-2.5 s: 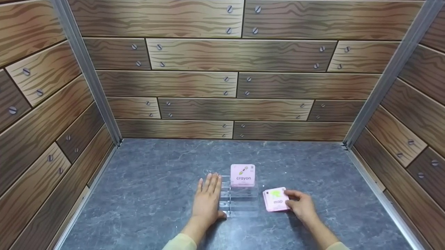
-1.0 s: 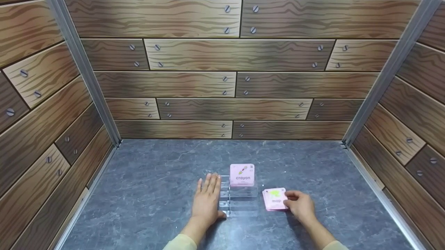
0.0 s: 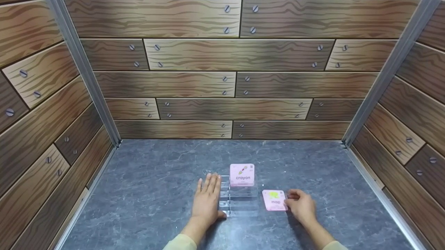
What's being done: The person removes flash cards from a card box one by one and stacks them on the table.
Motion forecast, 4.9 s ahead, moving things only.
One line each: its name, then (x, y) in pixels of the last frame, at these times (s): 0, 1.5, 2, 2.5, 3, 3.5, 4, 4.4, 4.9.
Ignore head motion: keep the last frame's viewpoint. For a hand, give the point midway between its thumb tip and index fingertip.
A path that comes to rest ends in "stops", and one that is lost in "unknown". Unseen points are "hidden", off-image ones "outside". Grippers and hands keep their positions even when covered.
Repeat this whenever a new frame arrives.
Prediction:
right hand: (293, 197) (272, 174) (263, 174) (256, 175) stops

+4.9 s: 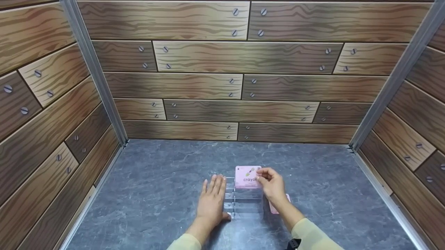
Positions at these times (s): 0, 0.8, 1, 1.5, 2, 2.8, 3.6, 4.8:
pink "crayon" flash card: (249, 177) (250, 176) (249, 177) (250, 176) (251, 173) (254, 168) (260, 166) (268, 165)
right hand: (262, 177) (262, 176) (261, 176) (262, 176) (262, 173) (266, 168) (272, 166) (282, 167)

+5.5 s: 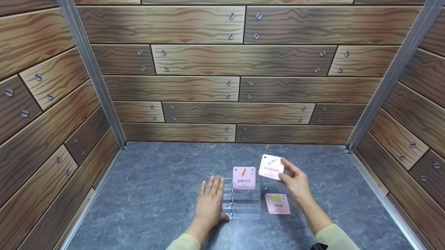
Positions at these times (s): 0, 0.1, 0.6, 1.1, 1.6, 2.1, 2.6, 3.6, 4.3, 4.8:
pink "crayon" flash card: (271, 167) (273, 168) (279, 173) (283, 179) (283, 185) (283, 190) (282, 196) (280, 200) stops
right hand: (286, 169) (287, 170) (294, 174) (297, 181) (297, 186) (297, 190) (295, 195) (293, 200) stops

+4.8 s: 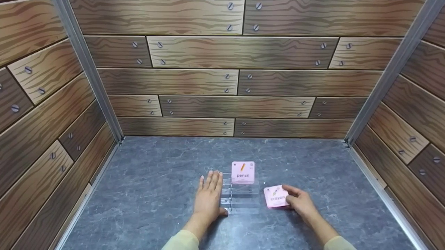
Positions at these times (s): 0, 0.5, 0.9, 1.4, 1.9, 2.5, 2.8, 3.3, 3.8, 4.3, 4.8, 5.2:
right hand: (290, 195) (289, 194) (289, 196) (289, 196) (290, 197) (289, 196) (290, 194) (289, 193) (290, 193) (291, 193) (293, 184) (291, 176)

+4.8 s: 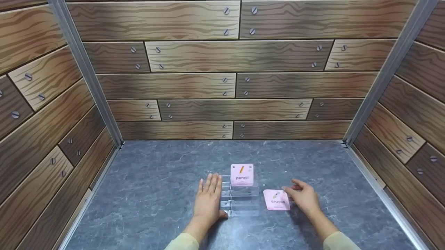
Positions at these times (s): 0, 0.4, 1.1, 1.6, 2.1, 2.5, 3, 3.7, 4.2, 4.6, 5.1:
right hand: (293, 185) (290, 177) (274, 169) (265, 171) (260, 172) stops

